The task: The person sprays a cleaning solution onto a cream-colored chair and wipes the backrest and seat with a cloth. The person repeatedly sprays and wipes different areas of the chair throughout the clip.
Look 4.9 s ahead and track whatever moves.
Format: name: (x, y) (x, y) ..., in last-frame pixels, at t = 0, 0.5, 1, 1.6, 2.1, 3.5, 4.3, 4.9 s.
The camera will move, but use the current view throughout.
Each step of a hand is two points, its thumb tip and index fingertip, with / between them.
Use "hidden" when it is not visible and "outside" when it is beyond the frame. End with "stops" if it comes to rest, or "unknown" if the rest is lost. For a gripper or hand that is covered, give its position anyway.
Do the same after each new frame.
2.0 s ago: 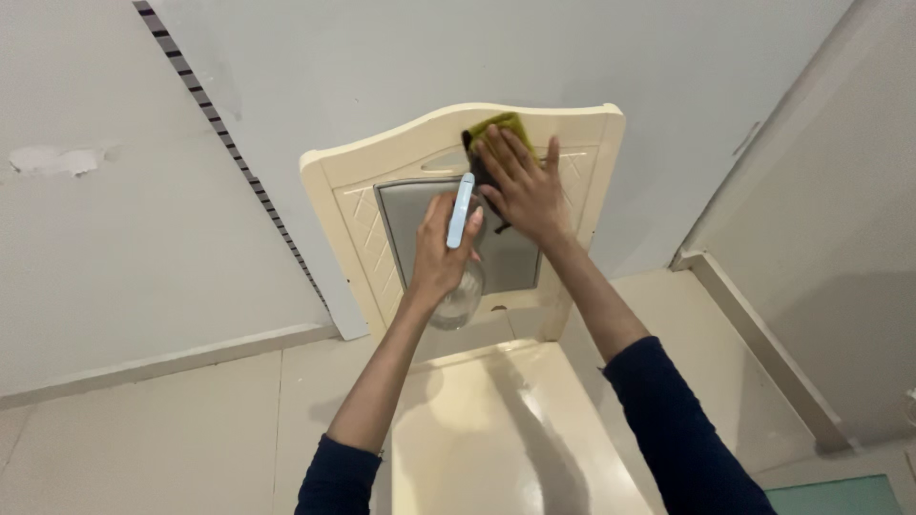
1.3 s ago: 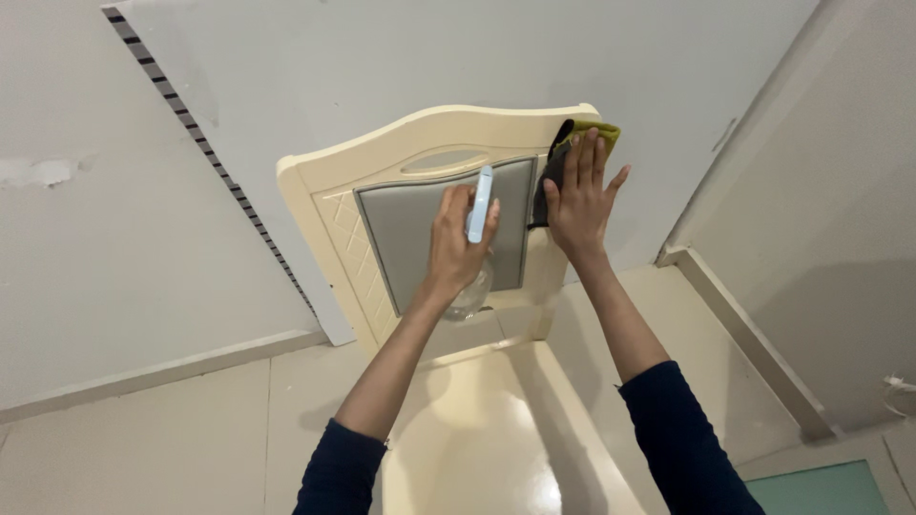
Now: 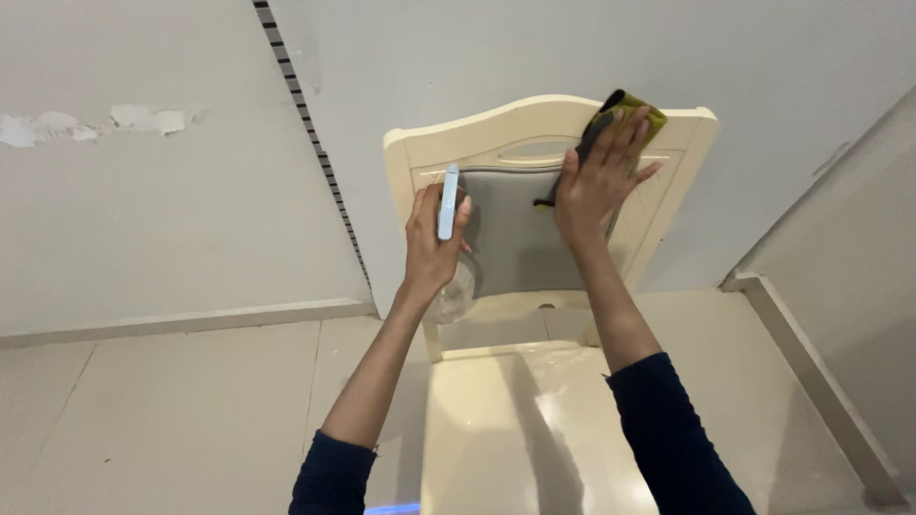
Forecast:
clear spray bottle with light blue trigger: (451, 250) (438, 249) (444, 255) (432, 261) (446, 259) (394, 270) (382, 276) (440, 260)
yellow-green and dark gray cloth: (608, 142) (493, 156) (638, 153) (492, 159) (578, 161) (434, 171) (426, 207) (531, 155)
left hand: (467, 200)/(460, 188) (453, 199)/(446, 184) (461, 203)/(453, 188) (446, 209)/(438, 195) (468, 208)/(460, 195) (404, 219)/(397, 207) (392, 225)/(387, 214) (461, 211)/(453, 200)
right hand: (570, 147)/(619, 113) (471, 183)/(479, 133) (604, 161)/(654, 131) (462, 178)/(485, 132) (550, 176)/(574, 129) (413, 201)/(418, 152) (414, 229)/(410, 187) (507, 169)/(526, 123)

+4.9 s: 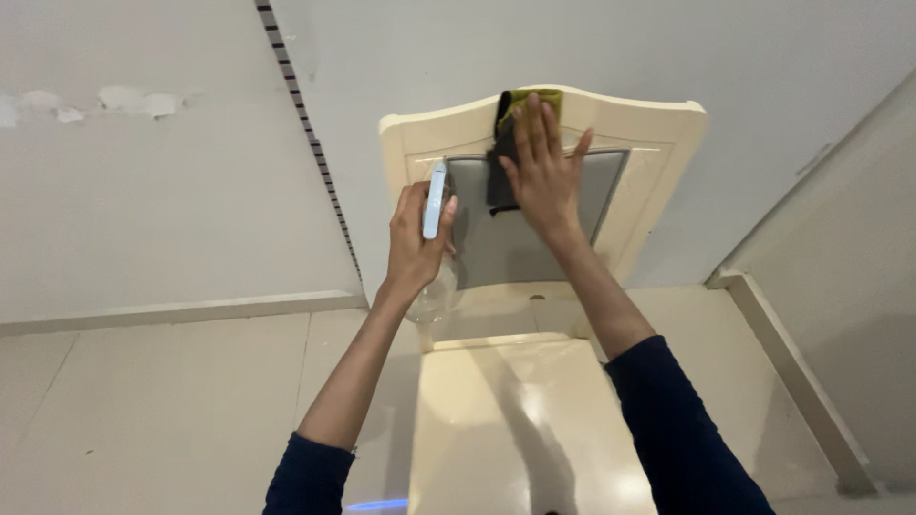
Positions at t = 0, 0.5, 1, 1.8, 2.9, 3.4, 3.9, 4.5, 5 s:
clear spray bottle with light blue trigger: (431, 250) (498, 249) (527, 251) (562, 248) (561, 258) (574, 268) (567, 262) (548, 264) (548, 260)
yellow-green and dark gray cloth: (522, 143) (628, 161) (584, 176) (638, 163) (607, 230) (663, 221) (667, 206) (599, 248) (615, 194)
left hand: (452, 200)/(444, 189) (527, 204)/(517, 188) (557, 205)/(547, 189) (595, 207)/(583, 190) (594, 223)/(585, 209) (614, 234)/(603, 221) (607, 223)/(595, 206) (588, 224)/(572, 210) (582, 223)/(570, 213)
right hand: (498, 158)/(517, 110) (599, 173)/(632, 130) (564, 194)/(577, 148) (615, 174)/(643, 135) (594, 238)/(597, 208) (667, 227)/(669, 199) (677, 215)/(686, 179) (584, 256)/(594, 226) (589, 208)/(607, 170)

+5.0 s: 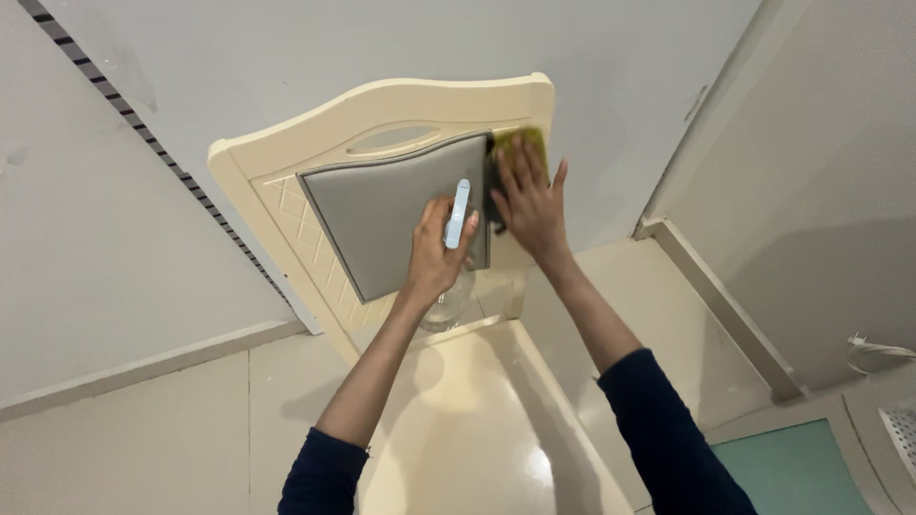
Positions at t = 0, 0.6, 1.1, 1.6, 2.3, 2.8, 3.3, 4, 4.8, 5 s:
clear spray bottle with light blue trigger: (449, 260) (453, 261) (452, 263) (456, 258) (458, 260) (456, 260) (446, 259) (464, 288) (474, 302) (473, 307)
yellow-green and dark gray cloth: (515, 173) (520, 156) (516, 220) (521, 141) (523, 144) (519, 230) (502, 166) (512, 242) (518, 242) (516, 267)
left hand: (474, 216)/(465, 205) (480, 218)/(471, 203) (481, 219)/(472, 205) (482, 214)/(473, 201) (483, 215)/(475, 200) (481, 214)/(474, 203) (472, 212)/(466, 198) (489, 245)/(484, 233) (501, 261)/(494, 248) (499, 266)/(494, 254)
right hand: (493, 192)/(502, 149) (504, 173)/(515, 129) (505, 233)/(507, 202) (507, 160)/(516, 118) (506, 164)/(517, 119) (507, 247)/(512, 213) (493, 184)/(494, 145) (514, 252)/(504, 223) (510, 257)/(512, 227) (511, 282)/(510, 254)

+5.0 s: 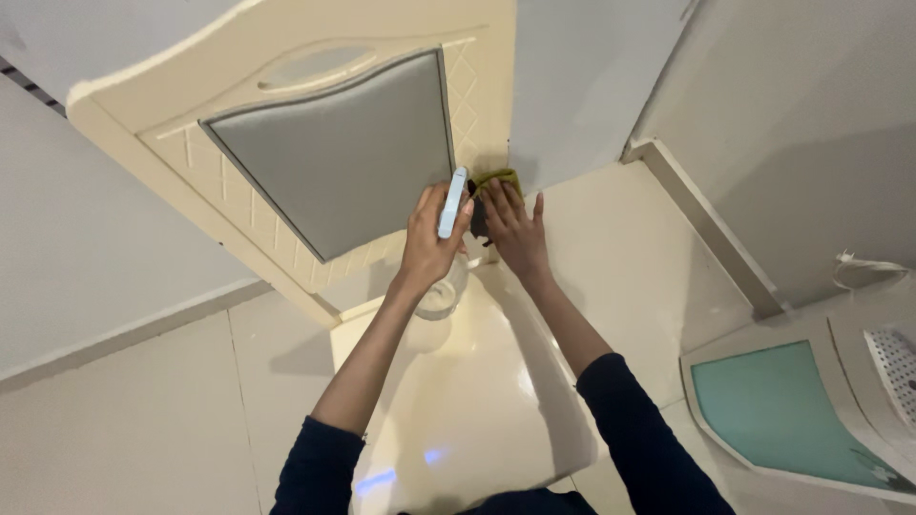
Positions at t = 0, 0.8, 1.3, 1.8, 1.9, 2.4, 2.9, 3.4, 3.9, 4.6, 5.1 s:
clear spray bottle with light blue trigger: (444, 250) (424, 205) (413, 210) (408, 187) (400, 187) (389, 191) (388, 190) (370, 199) (333, 225) (325, 271) (346, 280)
yellow-green and dark gray cloth: (494, 203) (483, 69) (477, 152) (487, 42) (485, 43) (499, 59) (497, 74) (413, 73) (431, 96) (403, 165) (432, 156)
left hand: (469, 203)/(464, 190) (450, 152)/(442, 137) (438, 156)/(431, 139) (432, 129)/(424, 111) (424, 128)/(417, 109) (410, 132)/(402, 114) (411, 129)/(405, 114) (388, 137)/(381, 112) (342, 162)/(336, 144) (335, 215)/(330, 201) (356, 223)/(352, 223)
right hand: (490, 219)/(486, 188) (468, 98)/(472, 42) (471, 169)/(465, 130) (463, 65)/(472, 3) (457, 70)/(472, 7) (472, 84)/(497, 21) (476, 91)/(496, 35) (393, 107)/(390, 44) (403, 128)/(413, 67) (398, 187)/(379, 150) (445, 169)/(418, 137)

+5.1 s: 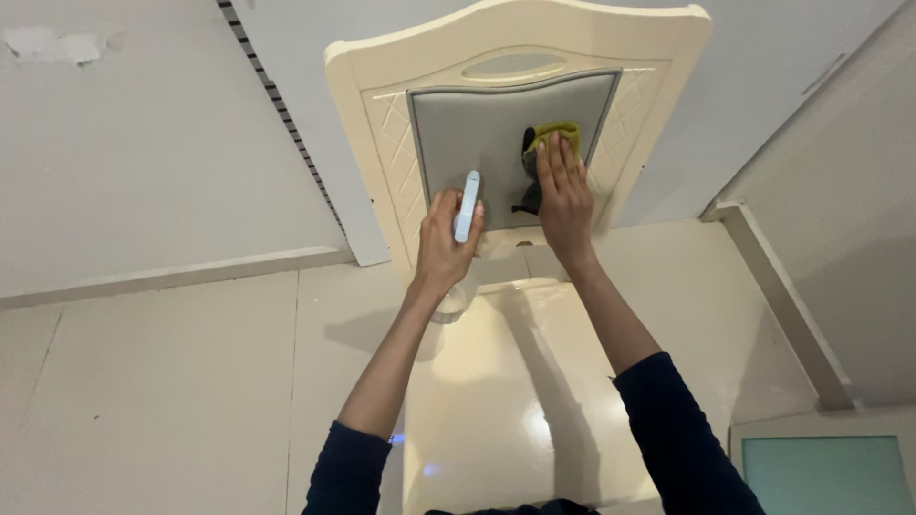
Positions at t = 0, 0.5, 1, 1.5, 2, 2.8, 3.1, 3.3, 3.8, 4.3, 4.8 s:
clear spray bottle with light blue trigger: (458, 253) (427, 257) (417, 260) (415, 260) (423, 266) (413, 301) (428, 329) (431, 348) (434, 412) (461, 432) (460, 436)
yellow-green and dark gray cloth: (548, 163) (492, 160) (560, 168) (451, 176) (559, 144) (478, 218) (508, 225) (521, 241) (510, 367) (547, 388) (510, 360)
left hand: (482, 204)/(473, 205) (445, 210)/(437, 203) (436, 210)/(431, 204) (435, 210)/(431, 205) (441, 216)/(436, 209) (432, 255)/(427, 247) (449, 284)/(445, 279) (455, 301)/(451, 299) (464, 364)/(456, 364) (493, 385)/(483, 389) (485, 387)/(476, 387)
right hand: (555, 177)/(542, 144) (490, 179)/(483, 139) (535, 187)/(549, 152) (447, 195)/(438, 162) (554, 164)/(557, 126) (488, 241)/(466, 218) (517, 244)/(501, 222) (528, 265)/(516, 234) (508, 381)/(499, 351) (537, 407)/(536, 374) (503, 381)/(500, 350)

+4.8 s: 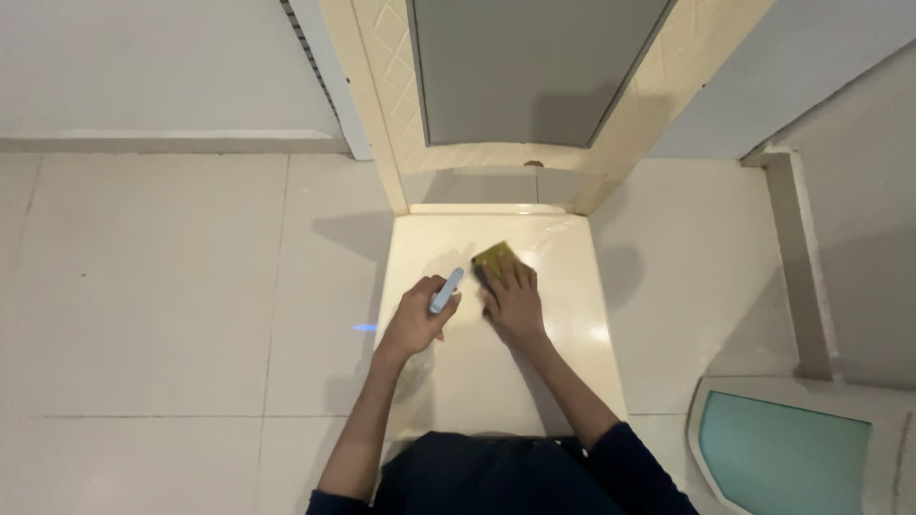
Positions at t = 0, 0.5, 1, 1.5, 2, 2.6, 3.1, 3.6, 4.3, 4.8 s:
clear spray bottle with light blue trigger: (426, 338) (414, 347) (406, 351) (424, 358) (401, 340) (381, 325) (379, 325) (363, 315) (362, 319) (372, 326)
yellow-green and dark gray cloth: (495, 273) (556, 307) (490, 328) (577, 309) (562, 308) (475, 304) (513, 256) (505, 316) (461, 321) (512, 268)
left hand: (459, 295)/(452, 294) (457, 317)/(448, 320) (454, 317)/(445, 323) (476, 332)/(462, 327) (440, 300)/(425, 310) (414, 280)/(405, 284) (402, 291)/(406, 269) (390, 283)/(394, 271) (386, 291)/(401, 271) (404, 296)/(409, 292)
right hand: (485, 293)/(488, 261) (546, 309)/(568, 284) (479, 339)/(495, 305) (557, 312)/(591, 290) (540, 309)/(571, 287) (466, 322)/(477, 287) (498, 264)/(515, 230) (495, 331)/(509, 293) (450, 340)/(456, 304) (494, 276)/(511, 245)

